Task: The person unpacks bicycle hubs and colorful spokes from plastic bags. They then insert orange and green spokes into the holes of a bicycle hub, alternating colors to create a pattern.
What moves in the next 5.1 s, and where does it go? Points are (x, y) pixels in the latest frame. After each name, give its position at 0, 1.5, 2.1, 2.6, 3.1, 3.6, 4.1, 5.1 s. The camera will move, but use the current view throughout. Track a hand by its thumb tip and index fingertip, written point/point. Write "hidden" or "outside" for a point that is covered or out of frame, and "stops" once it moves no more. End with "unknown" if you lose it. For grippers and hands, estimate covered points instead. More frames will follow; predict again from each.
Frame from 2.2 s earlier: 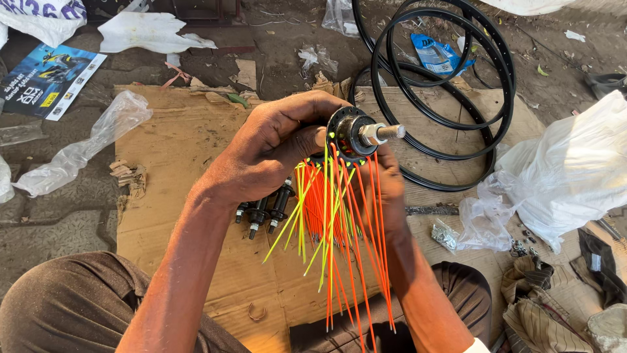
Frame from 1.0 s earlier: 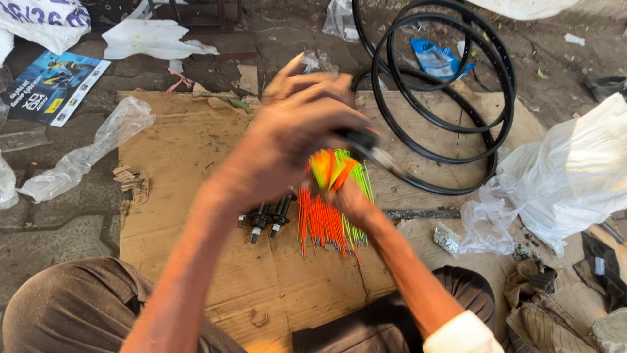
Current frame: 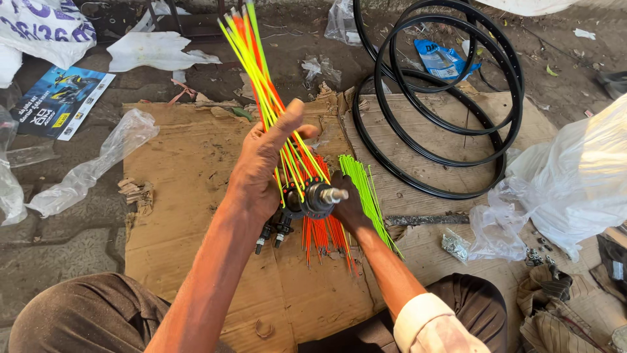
black bicycle hub with spokes: (312, 198) (294, 155) (293, 156) (298, 160) (300, 161) (288, 160) (287, 141) (291, 137)
bunch of orange and green spokes: hidden (435, 164) (429, 146) (423, 149) (401, 149) (456, 144) (432, 153) (417, 113)
left hand: (294, 112)/(297, 119) (214, 91)/(236, 108) (216, 92)/(238, 107) (225, 94)/(243, 110) (228, 94)/(245, 107) (209, 87)/(233, 100) (206, 77)/(240, 83) (225, 46)/(257, 63)
right hand: (326, 194)/(334, 182) (408, 165)/(403, 144) (396, 142)/(422, 128) (393, 146)/(418, 130) (373, 149)/(392, 129) (416, 141)/(421, 126) (434, 124)/(443, 106) (412, 81)/(436, 68)

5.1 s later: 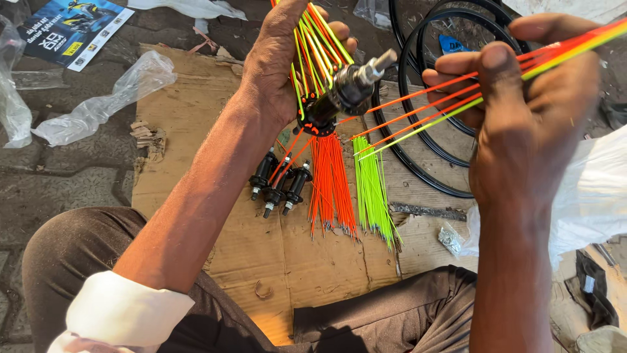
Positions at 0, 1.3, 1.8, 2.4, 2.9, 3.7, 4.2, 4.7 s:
black bicycle hub with spokes: (340, 98) (342, 83) (336, 84) (340, 92) (343, 92) (343, 95) (338, 96) (334, 97)
bunch of orange and green spokes: (490, 86) (499, 78) (535, 80) (521, 70) (434, 124) hidden hidden hidden
left hand: outside/(319, 15) outside/(301, 2) outside outside outside/(304, 2) outside unknown
right hand: (496, 51)/(521, 44) (470, 58)/(476, 50) (597, 31)/outside (567, 36)/(602, 27) (418, 127)/(411, 123) (506, 155)/(498, 135) (480, 192)/(471, 181) (471, 164)/(459, 159)

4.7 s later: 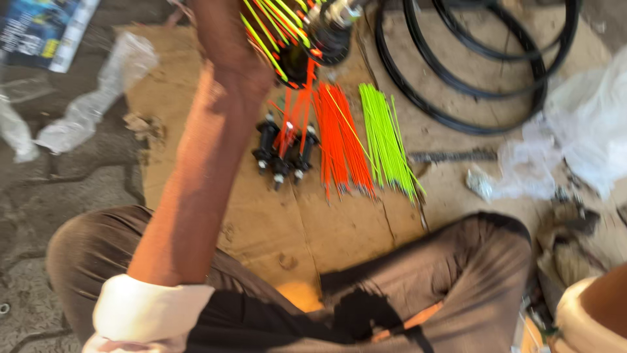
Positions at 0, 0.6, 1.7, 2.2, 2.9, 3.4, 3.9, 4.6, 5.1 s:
black bicycle hub with spokes: (316, 47) (306, 10) (316, 38) (318, 46) (317, 55) (319, 57) (323, 60) (300, 33) (305, 38)
bunch of orange spokes: hidden hidden hidden (388, 128) outside outside outside (455, 15) outside
right hand: (491, 98)/(476, 95) (347, 133)/(355, 126) (358, 133)/(361, 127) (382, 135)/(375, 123) outside outside outside (437, 11)/outside outside

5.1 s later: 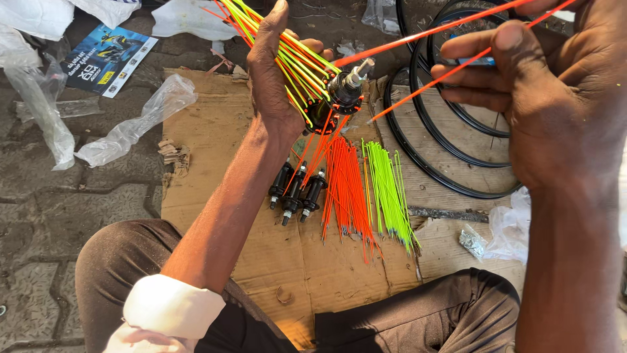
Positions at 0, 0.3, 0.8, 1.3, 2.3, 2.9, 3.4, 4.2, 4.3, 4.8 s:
black bicycle hub with spokes: (337, 102) (340, 106) (346, 110) (353, 111) (326, 111) (327, 113) (321, 116) (326, 116) (328, 115) (330, 120)
bunch of orange spokes: (470, 54) (476, 69) (471, 62) (441, 58) hidden hidden hidden hidden hidden hidden
single orange spoke: (431, 31) (315, 80) (125, 160) stops
bunch of green spokes: hidden hidden hidden hidden hidden hidden hidden (447, 186) (453, 189) (485, 100)
left hand: (276, 11)/(294, 36) (284, 14)/(299, 37) (292, 18)/(306, 41) (301, 17)/(314, 39) outside (291, 31)/(293, 31) (290, 9)/(303, 3) (288, 17)/(304, 19) (291, 16)/(308, 21) (295, 25)/(313, 34)
right hand: (512, 27)/(510, 15) (494, 42)/(507, 37) (494, 40)/(518, 39) (413, 87)/(438, 44) (347, 213)/(320, 194) (394, 202)/(395, 185) (388, 185)/(407, 178) (434, 184)/(435, 176) (432, 184)/(436, 171) (469, 97)/(484, 74)

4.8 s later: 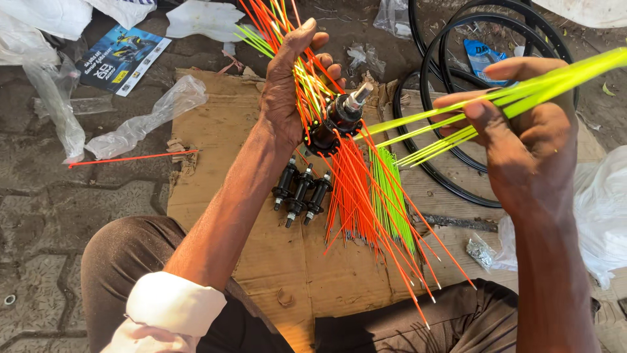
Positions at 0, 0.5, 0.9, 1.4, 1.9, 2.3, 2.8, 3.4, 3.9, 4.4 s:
black bicycle hub with spokes: (335, 123) (337, 123) (341, 129) (338, 126) (343, 130) (342, 132) (346, 137) (349, 141) (347, 136) (339, 125)
bunch of green spokes: (495, 106) (481, 106) (485, 99) (499, 108) (515, 92) (515, 94) (516, 86) (513, 87) (496, 92) (496, 106)
left hand: (303, 26)/(321, 36) (307, 29)/(324, 39) (315, 33)/(331, 43) (308, 30)/(324, 39) (317, 33)/(331, 41) (321, 38)/(335, 44) (329, 42)/(341, 47) (333, 47)/(344, 54) (327, 42)/(337, 50) (301, 40)/(318, 44)
right hand: (478, 103)/(495, 79) (466, 94)/(487, 75) (456, 98)/(465, 88) (481, 105)/(482, 90) (528, 60)/(532, 61) (536, 59)/(539, 59) (513, 58)/(519, 57) (504, 54)/(503, 52) (466, 105)/(459, 70) (523, 81)/(501, 87)

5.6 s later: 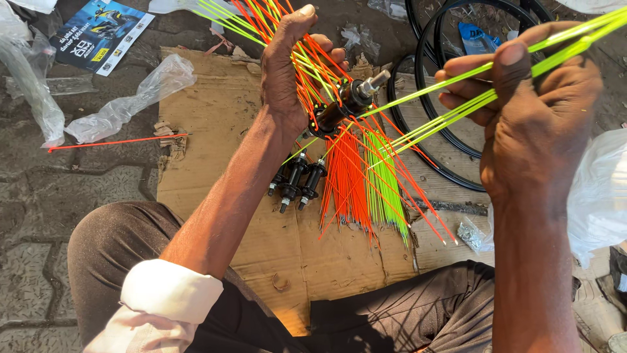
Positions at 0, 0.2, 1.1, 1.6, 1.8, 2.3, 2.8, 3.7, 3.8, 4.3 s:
black bicycle hub with spokes: (342, 106) (345, 107) (340, 85) (344, 87) (344, 87) (345, 90) stops
bunch of green spokes: (500, 83) (485, 78) (493, 88) (487, 98) (484, 101) (481, 92) (461, 113) (481, 89) (474, 90) (474, 100)
left hand: (303, 15)/(312, 19) (309, 10)/(319, 22) outside/(292, 10) (279, 1)/(298, 11) (278, 2)/(297, 10) (277, 6)/(296, 14) outside/(295, 9) outside/(307, 4) stops
right hand: (512, 45)/(517, 49) (460, 64)/(457, 66) (485, 73)/(536, 62) (469, 87)/(515, 82) (466, 93)/(511, 92) (462, 81)/(500, 74) (435, 135)/(434, 112) (477, 63)/(489, 68) (467, 68)/(480, 74) (466, 82)/(479, 85)

